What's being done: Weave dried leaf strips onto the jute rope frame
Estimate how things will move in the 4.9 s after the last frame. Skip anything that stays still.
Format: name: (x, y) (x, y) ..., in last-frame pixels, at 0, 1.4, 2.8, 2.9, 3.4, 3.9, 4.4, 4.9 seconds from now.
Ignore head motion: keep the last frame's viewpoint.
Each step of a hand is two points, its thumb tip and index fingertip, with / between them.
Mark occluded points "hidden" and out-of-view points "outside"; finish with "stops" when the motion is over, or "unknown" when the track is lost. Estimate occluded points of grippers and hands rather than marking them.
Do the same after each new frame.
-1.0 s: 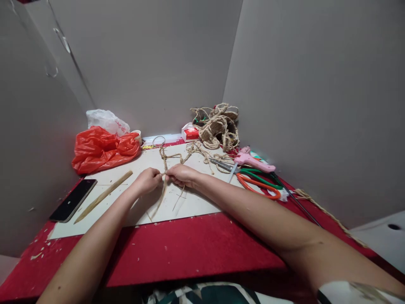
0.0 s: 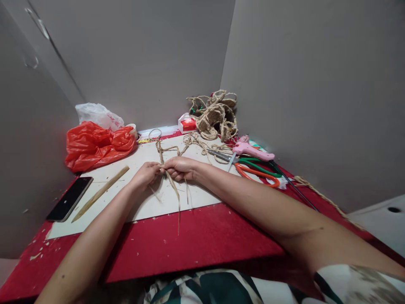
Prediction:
wide dried leaf strip: (102, 192) (102, 192) (126, 171) (126, 170) (147, 195) (164, 203) stops
left hand: (164, 168)/(163, 173) (167, 169)/(166, 173) (129, 174)/(123, 174) (128, 172)/(123, 172) (152, 165)/(150, 161) (163, 170)/(156, 170) (162, 171)/(157, 171) (163, 171)/(160, 172)
right hand: (163, 170)/(165, 172) (158, 165)/(168, 170) (162, 165)/(171, 166) (162, 165)/(171, 165) (161, 164)/(168, 167) (162, 164)/(165, 169) (160, 164)/(164, 169) (161, 169)/(172, 168)

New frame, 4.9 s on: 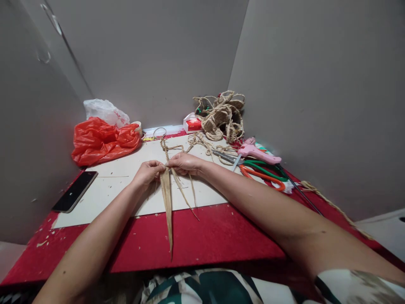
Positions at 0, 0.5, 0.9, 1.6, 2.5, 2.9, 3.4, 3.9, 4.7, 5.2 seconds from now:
wide dried leaf strip: (167, 201) (171, 187) (100, 165) hidden (108, 181) stops
narrow dried leaf strip: hidden hidden (182, 188) (176, 207) (158, 206) (152, 208) (151, 204) (148, 207) (142, 202) (150, 202)
left hand: (167, 169)/(164, 169) (159, 154)/(154, 155) (98, 137)/(95, 138) (43, 142)/(38, 146) (168, 166)/(163, 174) (165, 166)/(164, 176) (165, 167)/(162, 173) (166, 166)/(165, 173) (161, 163)/(157, 164) (157, 161)/(157, 161)
right hand: (165, 167)/(176, 166) (167, 166)/(170, 168) (166, 168)/(169, 170) (167, 168)/(173, 170) (163, 164)/(171, 166) (162, 163)/(166, 169) (162, 163)/(166, 169) (162, 163)/(171, 167) (165, 161)/(167, 167) (165, 160)/(166, 167)

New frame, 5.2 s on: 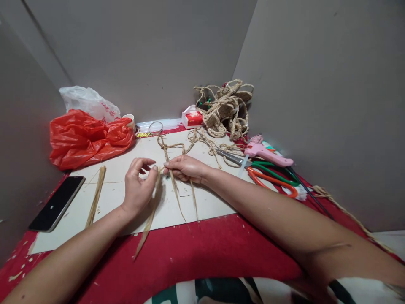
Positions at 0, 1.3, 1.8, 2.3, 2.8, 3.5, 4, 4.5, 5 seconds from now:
narrow dried leaf strip: (149, 221) (152, 218) (151, 219) (138, 219) (142, 215) (138, 210) (138, 212) (164, 223) (181, 215)
left hand: (156, 168)/(155, 167) (164, 167)/(162, 174) (162, 175)/(157, 181) (163, 175)/(163, 177) (169, 173)/(167, 170) (166, 173)/(162, 176) (165, 172)/(163, 173) (167, 176)/(167, 172) (163, 174)/(163, 171)
right hand: (164, 164)/(165, 172) (166, 167)/(174, 173) (168, 167)/(173, 173) (168, 166)/(176, 171) (167, 165)/(177, 170) (165, 169)/(173, 176) (162, 167)/(169, 175) (164, 173)/(172, 176) (167, 173)/(175, 175)

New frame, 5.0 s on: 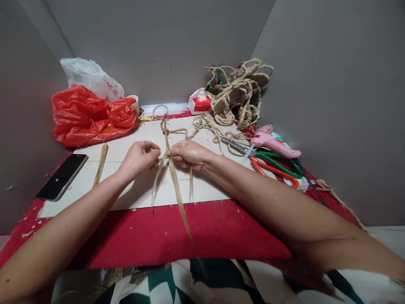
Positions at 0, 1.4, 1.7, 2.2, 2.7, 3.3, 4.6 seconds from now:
narrow dried leaf strip: (178, 194) (184, 189) (186, 187) (172, 163) (196, 173) (188, 187) (201, 182)
left hand: (163, 156)/(163, 153) (167, 156)/(165, 163) (167, 156)/(167, 163) (167, 156)/(166, 161) (167, 155)/(165, 159) (161, 158)/(161, 166) (164, 157)/(163, 164)
right hand: (167, 155)/(175, 157) (171, 158)/(177, 164) (168, 157)/(171, 165) (160, 182)/(172, 189) (161, 151)/(169, 160) (166, 155)/(169, 161) (166, 160)/(168, 166)

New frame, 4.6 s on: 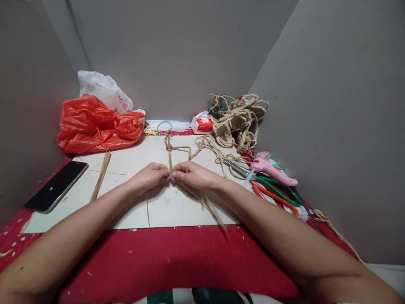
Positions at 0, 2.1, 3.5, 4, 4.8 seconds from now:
wide dried leaf strip: (101, 175) (100, 179) (185, 228) (184, 230) (184, 226)
narrow dried leaf strip: (208, 203) hidden (170, 229) (175, 236) hidden
right hand: (172, 176)/(174, 183) (103, 159)/(104, 158) (171, 189)/(177, 190) (173, 189)/(175, 197) (174, 188)/(178, 190)

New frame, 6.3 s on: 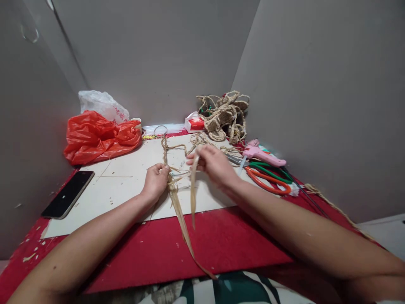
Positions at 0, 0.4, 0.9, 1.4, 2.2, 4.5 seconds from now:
wide dried leaf strip: (181, 220) (184, 224) (199, 226) (152, 151) (90, 197) (90, 197)
thin dried leaf strip: (193, 187) (272, 170) hidden hidden (208, 180) (199, 209)
left hand: (169, 166)/(169, 173) (169, 167)/(170, 174) (167, 172)/(167, 179) (169, 174)/(167, 180) (173, 168)/(173, 171) (174, 174)/(169, 181)
right hand: (199, 148)/(200, 152) (261, 108)/(271, 117) (183, 217)/(190, 221) (118, 152)/(132, 156) (177, 163)/(178, 166) (177, 170)/(177, 164)

